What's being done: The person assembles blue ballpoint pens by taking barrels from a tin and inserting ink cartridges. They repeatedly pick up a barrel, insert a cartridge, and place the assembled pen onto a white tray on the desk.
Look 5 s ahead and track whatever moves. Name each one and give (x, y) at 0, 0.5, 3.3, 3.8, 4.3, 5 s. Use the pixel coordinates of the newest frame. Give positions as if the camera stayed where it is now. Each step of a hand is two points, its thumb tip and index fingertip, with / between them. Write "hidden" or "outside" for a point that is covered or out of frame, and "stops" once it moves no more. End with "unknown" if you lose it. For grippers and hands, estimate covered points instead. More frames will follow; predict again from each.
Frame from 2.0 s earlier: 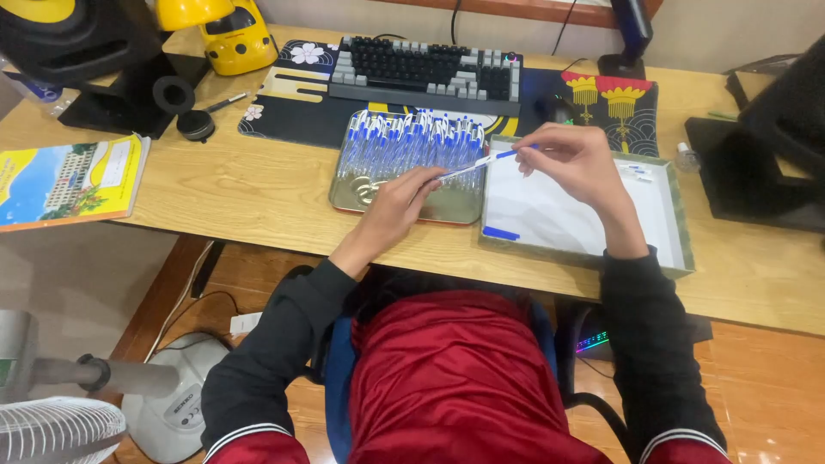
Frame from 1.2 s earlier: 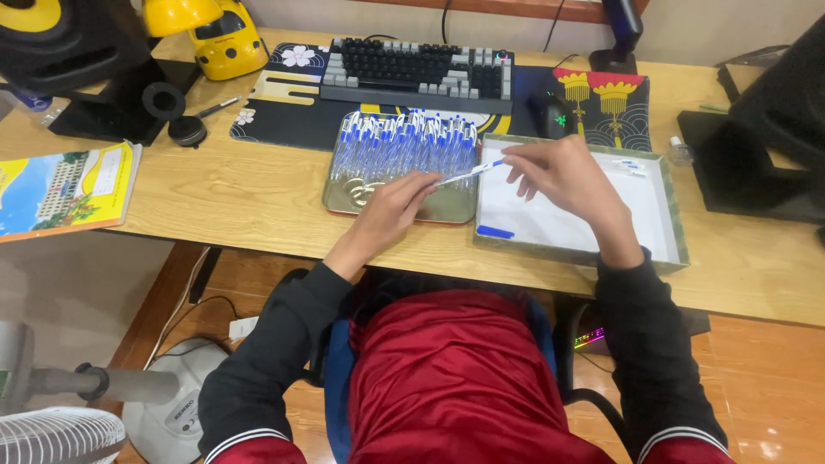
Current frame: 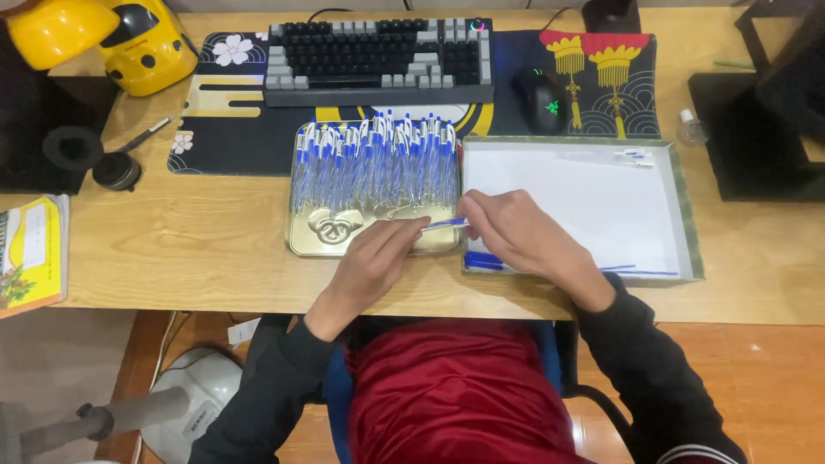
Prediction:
blue and white ballpoint pen: (432, 227) (427, 227) (384, 180) stops
right hand: (461, 200)/(460, 225) (440, 220)/(430, 204) unknown

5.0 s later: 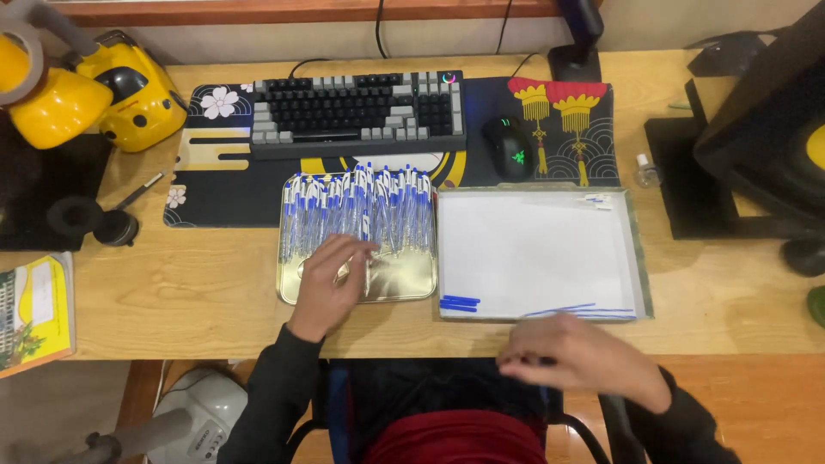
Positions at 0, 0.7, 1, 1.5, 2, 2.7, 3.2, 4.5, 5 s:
left hand: (366, 257)/(381, 254) (313, 165)/(343, 165) (313, 166)/(337, 158) (342, 197)/(345, 177) (367, 229)/(358, 174) (367, 210)/(348, 203) (364, 187)/(355, 174) (393, 203)/(375, 214) (388, 200)/(380, 207)
right hand: (503, 381)/(503, 377) (484, 307)/(472, 269) (479, 308)/(471, 258) (524, 192)/(515, 200) (473, 239)/(471, 236) (473, 242)/(469, 239) (471, 243)/(467, 239) (488, 202)/(485, 199) (483, 212)/(480, 210)

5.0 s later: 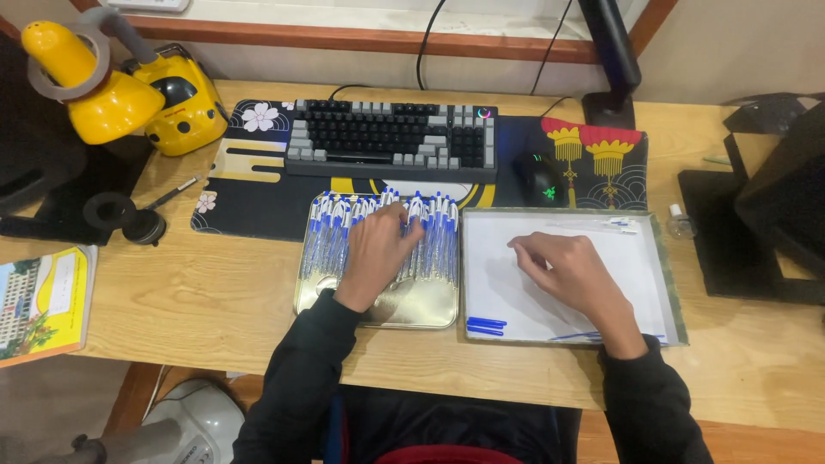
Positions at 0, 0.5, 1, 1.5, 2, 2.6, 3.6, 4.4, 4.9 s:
clear pen barrel with white clip: (402, 222) (442, 239) (466, 241) (467, 249) (460, 245) (450, 253) (436, 245) (457, 249) (443, 232)
blue pen plunger: hidden hidden hidden hidden hidden (503, 249) (487, 307) stops
left hand: (416, 226)/(406, 232) (458, 236)/(463, 220) (476, 244)/(489, 219) (478, 251)/(489, 224) (465, 246)/(485, 231) (456, 250)/(474, 248) (442, 246)/(459, 247) (448, 254)/(477, 252) (430, 237)/(461, 226)
right hand: (513, 247)/(509, 246) (503, 270)/(492, 268) (483, 294)/(479, 292) (474, 287)/(478, 286) (511, 250)/(503, 235) (523, 258)/(515, 248) (504, 273)/(497, 260) (499, 271)/(486, 253) (565, 243)/(560, 229)

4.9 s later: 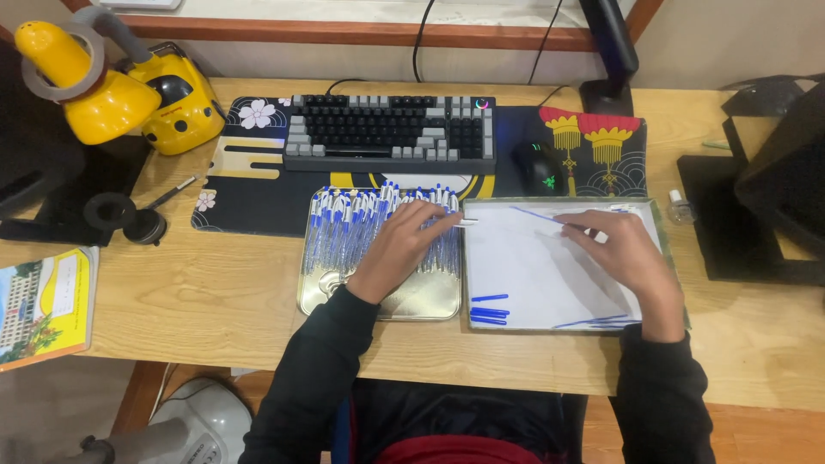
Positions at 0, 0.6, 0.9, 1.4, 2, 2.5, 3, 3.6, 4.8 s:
clear pen barrel with white clip: (445, 224) (443, 220) (438, 218) (436, 217) (444, 225) (457, 240) (456, 235) (443, 225) (450, 220)
thin blue ink cartridge: (539, 217) (593, 228) (593, 281) (587, 326) stops
left hand: (431, 230)/(462, 218) (435, 234)/(457, 211) (431, 233)/(451, 210) (432, 234)/(451, 211) (432, 233)/(461, 224) (447, 242)/(470, 242) (442, 235)/(463, 238) (432, 226)/(454, 227) (426, 225)/(453, 222)
right hand: (566, 233)/(561, 218) (620, 237)/(619, 229) (624, 288)/(612, 280) (604, 317)/(602, 329) (521, 242)/(513, 214) (487, 264)/(480, 249) (478, 270)/(478, 259) (472, 278)/(469, 262) (486, 224)/(490, 225)

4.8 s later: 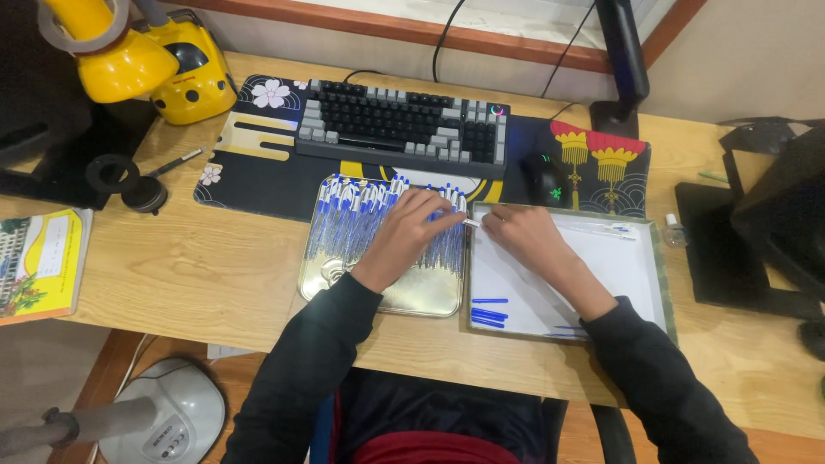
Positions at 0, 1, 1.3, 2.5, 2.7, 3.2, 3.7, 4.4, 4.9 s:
clear pen barrel with white clip: (458, 219) (453, 220) (478, 240) (600, 240) (600, 239) (603, 236) (593, 233) (607, 236) (607, 236)
clear pen with white clip: hidden hidden hidden hidden hidden hidden (400, 208) (455, 236) (469, 241)
left hand: (437, 220)/(464, 220) (438, 224)/(466, 220) (461, 247)/(482, 242) (407, 187)/(406, 182) (401, 189)/(399, 183) (405, 197)/(394, 186) (412, 202)/(398, 198) (471, 234)/(475, 223) (481, 249)/(495, 234)
right hand: (490, 227)/(494, 228) (503, 222)/(503, 213) (498, 259)/(496, 240) (617, 252)/(620, 244) (618, 248)/(620, 242) (618, 241)/(622, 236) (626, 228)/(623, 221) (504, 249)/(501, 232) (509, 242)/(506, 231)

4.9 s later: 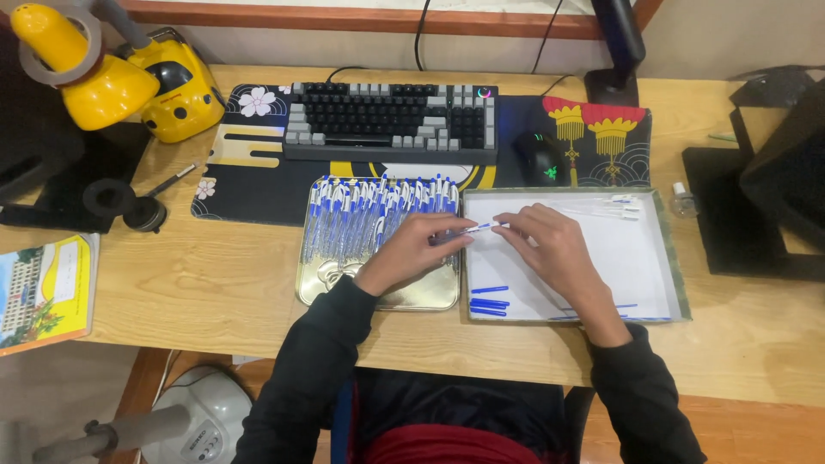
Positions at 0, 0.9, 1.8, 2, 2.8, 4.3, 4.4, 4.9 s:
clear pen with white clip: (456, 233) (464, 227) (463, 223) (456, 224) (460, 231) (448, 222) stops
blue pen plunger: hidden hidden hidden hidden (502, 225) (512, 208) (515, 206) (525, 199)
left hand: (468, 241)/(481, 224) (473, 231)/(483, 217) (468, 227)/(473, 218) (464, 227)/(472, 219) (465, 235)/(473, 227) (451, 222)/(462, 221) stops
right hand: (498, 231)/(494, 220) (472, 257)/(478, 267) (478, 240)/(474, 237) (503, 228)/(496, 215) (510, 231)/(506, 221) (529, 216)/(526, 204) (531, 213)/(528, 202) (538, 209)/(536, 198)

